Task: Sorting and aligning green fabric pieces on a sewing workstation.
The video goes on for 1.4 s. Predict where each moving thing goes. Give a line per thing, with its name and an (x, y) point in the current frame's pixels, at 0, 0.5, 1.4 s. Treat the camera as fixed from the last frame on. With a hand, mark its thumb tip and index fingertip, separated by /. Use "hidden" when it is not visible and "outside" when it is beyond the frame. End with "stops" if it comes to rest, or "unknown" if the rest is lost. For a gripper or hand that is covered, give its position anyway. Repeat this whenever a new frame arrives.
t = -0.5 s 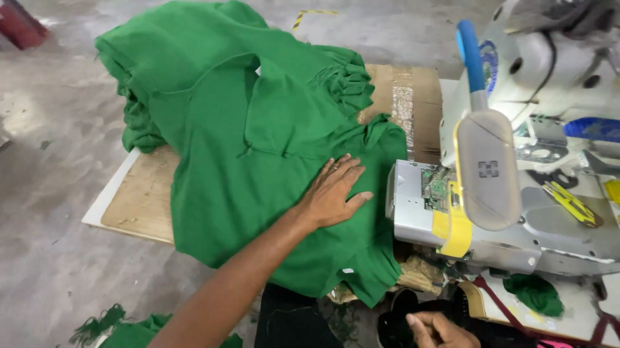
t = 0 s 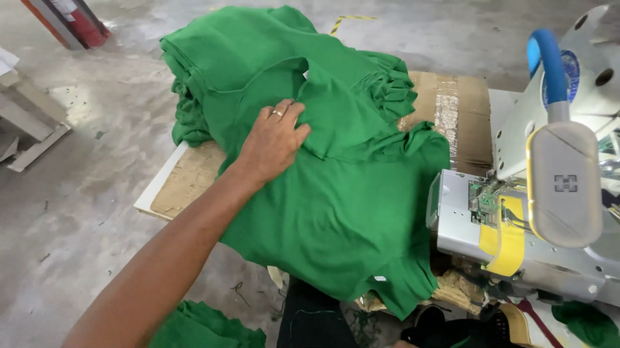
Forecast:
green fabric garment piece: (325, 193) (331, 207) (377, 238)
left hand: (299, 132)/(301, 130) (315, 153)/(288, 166) (388, 161)/(375, 170)

